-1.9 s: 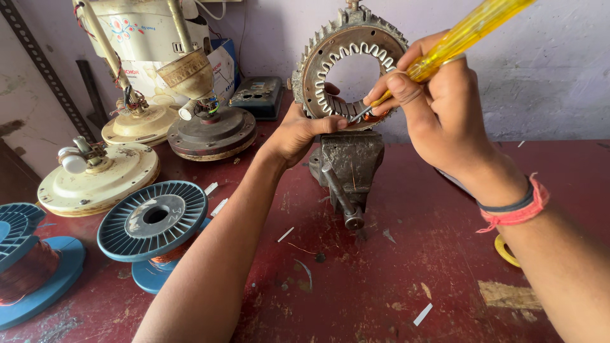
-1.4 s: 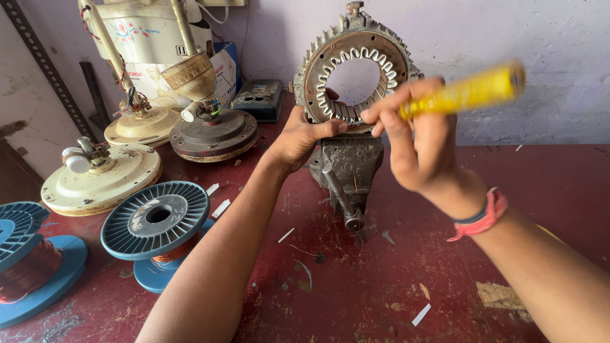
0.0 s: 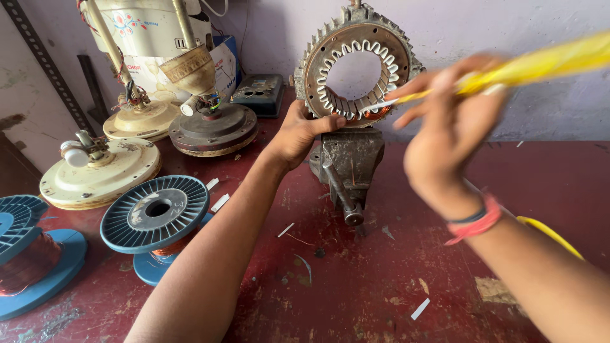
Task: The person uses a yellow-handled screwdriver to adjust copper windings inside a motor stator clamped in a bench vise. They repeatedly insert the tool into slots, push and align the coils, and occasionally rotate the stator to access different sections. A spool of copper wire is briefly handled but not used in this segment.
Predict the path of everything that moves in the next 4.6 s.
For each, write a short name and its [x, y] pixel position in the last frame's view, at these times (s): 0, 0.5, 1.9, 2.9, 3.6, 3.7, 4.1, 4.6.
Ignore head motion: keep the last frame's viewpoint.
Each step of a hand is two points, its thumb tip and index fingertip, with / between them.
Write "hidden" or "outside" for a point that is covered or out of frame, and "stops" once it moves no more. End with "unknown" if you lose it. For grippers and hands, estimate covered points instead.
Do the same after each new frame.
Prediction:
yellow-handled screwdriver: [481, 81] [414, 149] hidden [432, 175] stops
thin copper wire strands: hidden hidden hidden [352, 161] [333, 181] [326, 188] [333, 174] [341, 158]
right hand: [442, 83]/[452, 73] [403, 144]/[413, 140] [354, 119]/[369, 76] [380, 103]/[400, 119] [345, 140]/[340, 136] [345, 144]/[341, 141] [318, 325]/[295, 322] [356, 140]/[347, 133]

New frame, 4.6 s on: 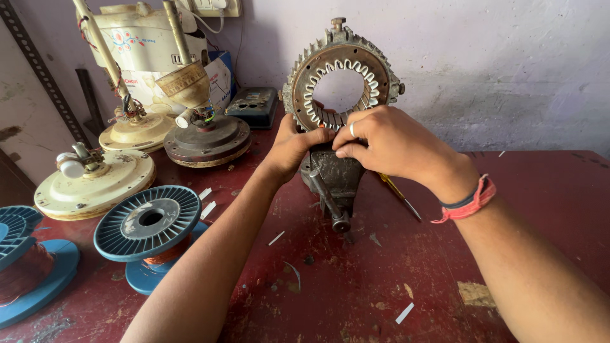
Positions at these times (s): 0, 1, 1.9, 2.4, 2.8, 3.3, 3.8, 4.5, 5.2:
thin copper wire strands: [330, 169] hidden hidden [316, 183] [344, 201] [333, 174] [344, 149] [328, 161] [339, 161]
left hand: [329, 133]/[316, 117] [328, 133]/[313, 116] [331, 133]/[320, 105] [292, 109]/[277, 78] [293, 111]/[295, 89] [329, 155]/[338, 149] [313, 115]/[285, 130] [278, 105]/[292, 88] [326, 131]/[308, 92]
right hand: [341, 152]/[333, 145] [351, 164]/[320, 148] [312, 302]/[276, 288] [349, 162]/[328, 140] [350, 200]/[337, 191] [331, 189]/[330, 184] [349, 122]/[344, 114] [326, 124]/[329, 123] [334, 131]/[334, 119]

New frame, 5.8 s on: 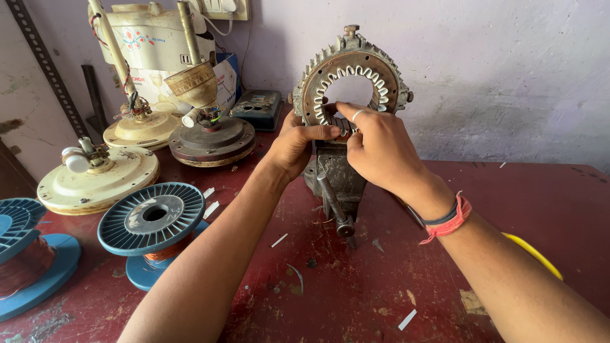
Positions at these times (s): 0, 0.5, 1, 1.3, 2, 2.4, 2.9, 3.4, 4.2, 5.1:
thin copper wire strands: [341, 176] [338, 184] [335, 192] [332, 197] [327, 196] [323, 195] hidden hidden [320, 191] [328, 203]
left hand: [334, 133]/[330, 105] [333, 134]/[333, 111] [333, 137]/[335, 110] [319, 119]/[330, 102] [320, 121]/[330, 114] [319, 124]/[332, 114] [321, 121]/[333, 113] [320, 127]/[328, 109] [315, 120]/[331, 111] [333, 142]/[337, 120]
right hand: [359, 134]/[341, 102] [354, 129]/[343, 114] [365, 114]/[358, 104] [356, 122]/[344, 115] [341, 136]/[340, 129] [338, 139]/[340, 136] [336, 141]/[336, 135] [339, 142]/[337, 130] [341, 127]/[338, 114] [349, 121]/[337, 113]

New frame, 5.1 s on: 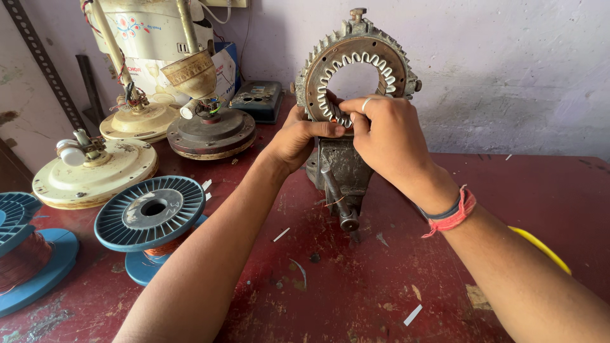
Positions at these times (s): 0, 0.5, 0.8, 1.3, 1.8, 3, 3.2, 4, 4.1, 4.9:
thin copper wire strands: [332, 195] [325, 197] [324, 192] [323, 185] [321, 178] [351, 172] [348, 184] hidden hidden hidden
right hand: [355, 110]/[341, 102] [348, 115]/[338, 99] [348, 116]/[342, 104] [354, 121]/[351, 107] [333, 156]/[334, 141] [355, 171]/[348, 163] [353, 185]/[349, 185] [394, 84]/[443, 42] [377, 107]/[408, 64] [353, 131]/[355, 108]

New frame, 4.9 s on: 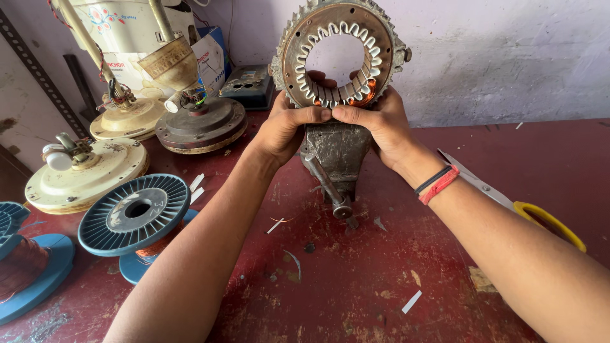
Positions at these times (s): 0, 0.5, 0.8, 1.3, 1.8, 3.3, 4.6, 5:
left hand: [325, 114]/[324, 84] [328, 115]/[326, 88] [324, 114]/[327, 85] [325, 115]/[323, 90] [324, 113]/[324, 89] [322, 113]/[325, 97] [300, 117]/[312, 86] [234, 158]/[216, 119]
right hand: [338, 113]/[341, 86] [342, 118]/[341, 84] [336, 111]/[340, 85] [339, 132]/[336, 96] [357, 160]/[340, 131] [324, 153]/[322, 151] [296, 277]/[310, 274] [290, 290]/[299, 287]

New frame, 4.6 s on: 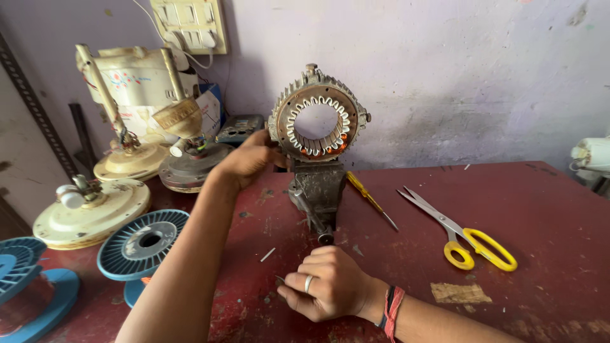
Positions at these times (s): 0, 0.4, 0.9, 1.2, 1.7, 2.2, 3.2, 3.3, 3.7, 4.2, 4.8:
blue spool of copper wire: [148, 257] [148, 257] [171, 261] [203, 259] [202, 240] [172, 198] [242, 205] [254, 209] [219, 211] [165, 196] [217, 192]
left hand: [287, 162]/[296, 138] [236, 196]/[222, 165] [205, 245]/[193, 212] [222, 245]/[228, 219] [177, 213]/[203, 186] [155, 177]/[150, 163] [224, 226]/[201, 218] [222, 233]/[203, 221] [186, 189]/[191, 170] [139, 181]/[133, 172] [194, 198]/[181, 194]
right hand: [285, 289]/[296, 286] [280, 299]/[287, 296] [269, 298]/[256, 240] [261, 300]/[257, 233] [286, 260]/[273, 255] [326, 224]/[319, 244] [258, 277]/[289, 204] [257, 282]/[278, 210] [307, 243]/[298, 257] [296, 317]/[309, 319] [265, 300]/[274, 238]

